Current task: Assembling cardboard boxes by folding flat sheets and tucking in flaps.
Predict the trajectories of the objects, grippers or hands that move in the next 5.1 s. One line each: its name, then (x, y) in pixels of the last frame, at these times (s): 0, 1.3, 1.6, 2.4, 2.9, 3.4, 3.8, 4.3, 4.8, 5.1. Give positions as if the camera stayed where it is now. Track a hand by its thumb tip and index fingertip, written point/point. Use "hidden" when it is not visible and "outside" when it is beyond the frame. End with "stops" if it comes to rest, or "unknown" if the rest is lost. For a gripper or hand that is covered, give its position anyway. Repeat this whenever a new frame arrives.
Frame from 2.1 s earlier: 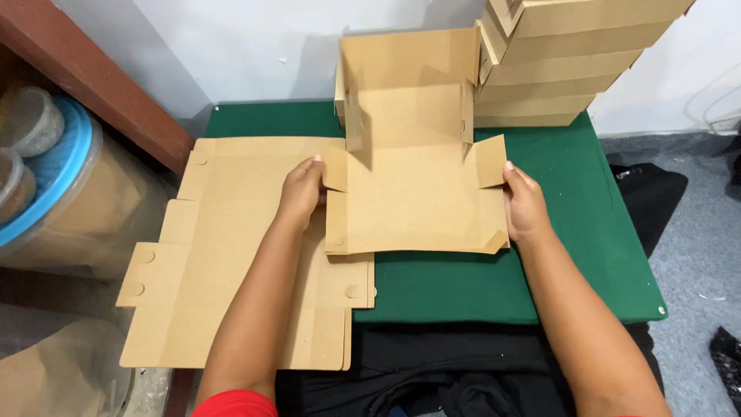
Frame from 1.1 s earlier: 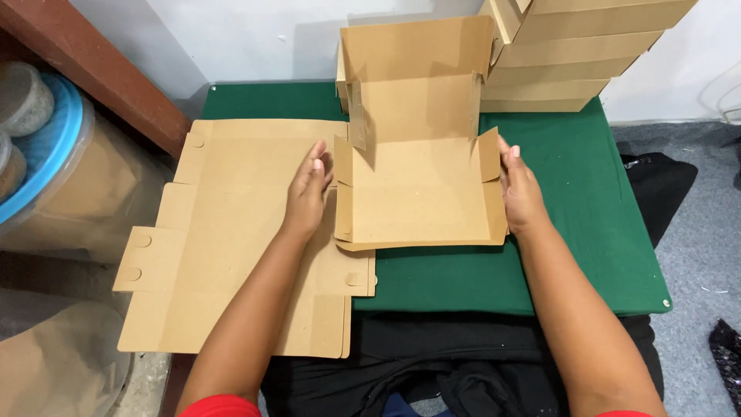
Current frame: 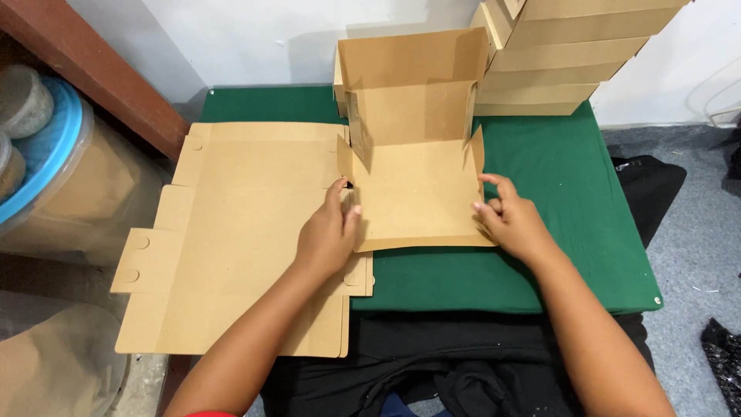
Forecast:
brown cardboard box blank with folding flaps: (415, 144) (414, 151) (410, 157) (419, 155) (415, 156) (417, 156) (422, 154) (420, 156) (420, 153) (426, 160)
left hand: (356, 211)/(345, 180) (421, 212)/(396, 181) (402, 196)/(373, 170) (419, 200)/(381, 168) (400, 188)/(380, 176) (429, 210)/(395, 175) (401, 176)/(384, 155) (406, 183)/(388, 157) (429, 218)/(410, 184) (435, 228)/(412, 188)
right hand: (481, 212)/(484, 182) (425, 207)/(449, 173) (437, 187)/(450, 166) (432, 200)/(447, 171) (438, 198)/(444, 169) (426, 197)/(438, 160) (481, 159)/(470, 140) (439, 211)/(446, 172) (438, 203)/(454, 163) (455, 190)/(480, 151)

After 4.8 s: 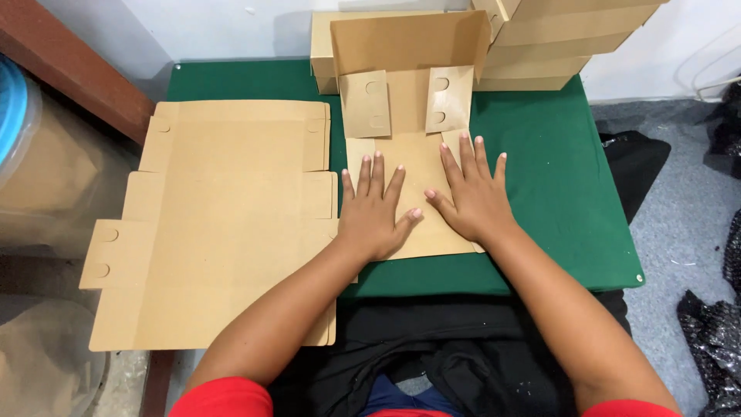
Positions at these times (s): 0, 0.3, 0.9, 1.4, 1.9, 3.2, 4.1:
brown cardboard box blank with folding flaps: (409, 137) (415, 144) (411, 145) (405, 153) (399, 151) (406, 182) (316, 115)
left hand: (419, 208)/(398, 170) (425, 218)/(400, 175) (376, 176)/(364, 151) (350, 163)/(349, 153) (305, 143)/(337, 136) (304, 170)/(318, 152) (232, 243)/(239, 206)
right hand: (428, 190)/(444, 147) (446, 177)/(472, 134) (486, 165)/(478, 160) (466, 166)/(469, 166) (474, 148)/(473, 153) (409, 265)/(411, 249) (405, 159)/(403, 159)

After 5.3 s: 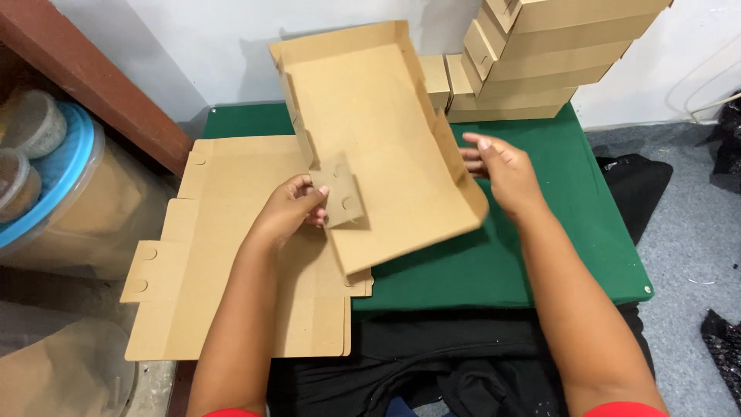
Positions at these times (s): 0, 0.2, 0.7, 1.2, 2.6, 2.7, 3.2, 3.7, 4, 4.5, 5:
brown cardboard box blank with folding flaps: (373, 145) (363, 143) (357, 139) (360, 143) (342, 113) (342, 111) (355, 111) (352, 113) (350, 113) stops
left hand: (324, 192)/(322, 185) (316, 185)/(289, 161) (412, 173)/(388, 135) (453, 225)/(435, 207) (404, 153)/(402, 158) (403, 155)/(403, 157) (410, 157)/(410, 149) (413, 160)/(410, 150) (420, 162)/(414, 150) (413, 164)/(413, 149) (418, 169)/(415, 151)
right hand: (486, 145)/(466, 136) (467, 160)/(458, 149) (450, 174)/(442, 159) (454, 163)/(444, 163) (434, 150)/(431, 153) (432, 151)/(431, 154) (429, 153)/(433, 159) (427, 155)/(430, 161) (423, 156)/(428, 160) (432, 153)/(429, 155) (423, 159)/(424, 157)

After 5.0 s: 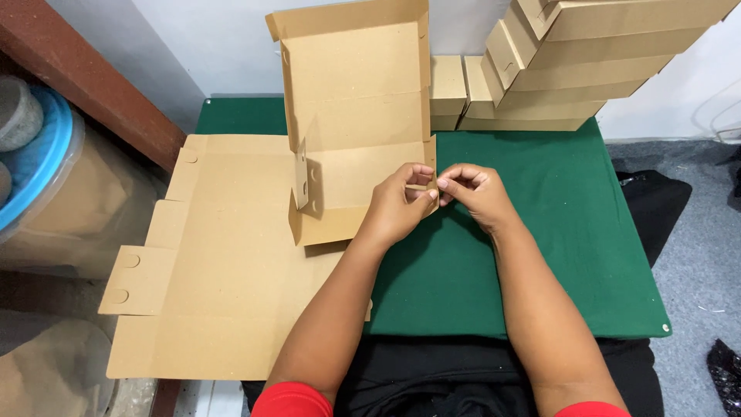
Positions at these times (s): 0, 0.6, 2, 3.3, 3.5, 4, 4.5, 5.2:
brown cardboard box blank with folding flaps: (358, 131) (369, 143) (378, 165) (414, 207) (413, 208) (406, 175) (395, 187) (348, 194)
left hand: (435, 196)/(432, 175) (431, 194)/(419, 163) (306, 152)/(282, 120) (345, 163)/(353, 152) (341, 154)/(349, 151) (320, 125)/(326, 120) (365, 119)/(351, 82) (423, 132)/(431, 120)
right hand: (439, 182)/(440, 180) (451, 178)/(448, 181) (438, 159)/(447, 112) (413, 169)/(422, 153) (412, 162)/(411, 131) (494, 134)/(492, 128) (471, 146)/(467, 146) (426, 218)/(434, 219)

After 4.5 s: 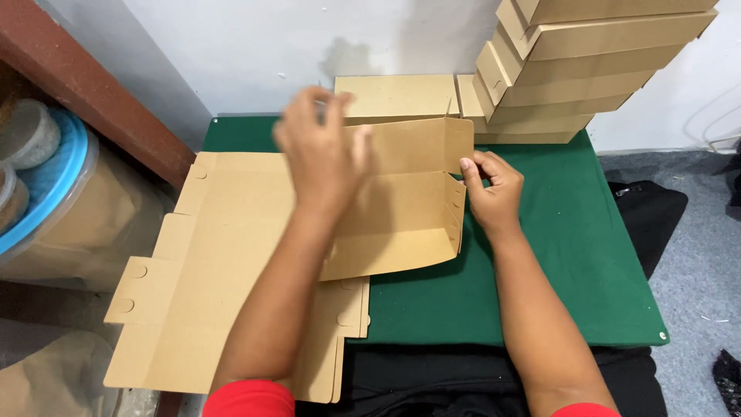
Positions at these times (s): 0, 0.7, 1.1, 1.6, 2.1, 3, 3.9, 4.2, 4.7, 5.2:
brown cardboard box blank with folding flaps: (394, 197) (348, 204) (350, 139) (374, 145) (374, 143) (373, 140) (376, 142) (375, 142) (394, 151) (343, 116)
left hand: (363, 134)/(349, 100) (419, 145)/(426, 134) (409, 128)/(402, 87) (427, 168)/(427, 159) (425, 172)/(420, 168) (422, 176)/(423, 169) (433, 182)/(433, 169) (432, 180)/(435, 165) (440, 191)/(439, 189) (381, 165)/(371, 167)
right hand: (465, 158)/(461, 157) (424, 227)/(431, 228) (443, 195)/(438, 193) (457, 171)/(458, 176) (446, 171)/(447, 177) (440, 169)/(442, 175) (440, 171)/(439, 176) (443, 172)/(438, 167) (472, 161)/(464, 148) (411, 203)/(406, 197)

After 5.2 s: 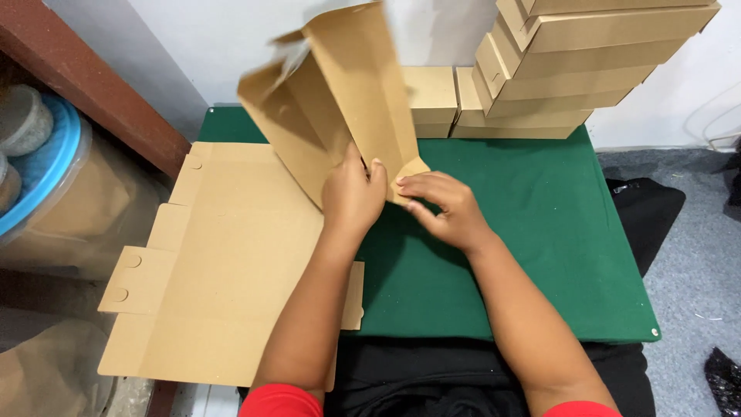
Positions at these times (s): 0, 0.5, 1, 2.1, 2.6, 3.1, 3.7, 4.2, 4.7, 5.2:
brown cardboard box blank with folding flaps: (338, 110) (367, 96) (390, 174) (395, 201) (390, 227) (396, 226) (381, 222) (371, 217) stops
left hand: (376, 162)/(366, 164) (344, 175)/(346, 147) (359, 190)/(368, 178) (465, 212)/(456, 211) (475, 215)/(449, 222) (481, 221)/(454, 216) (455, 200)/(443, 209) (434, 193)/(428, 187) (429, 189)/(433, 183) (434, 189)/(435, 185)
right hand: (406, 201)/(401, 195) (501, 153)/(492, 142) (461, 171)/(467, 146) (461, 183)/(466, 176) (478, 178)/(469, 174) (479, 173)/(472, 173) (483, 169)/(480, 170) (463, 187)/(458, 185) (453, 189)/(455, 191) (449, 188)/(461, 195)

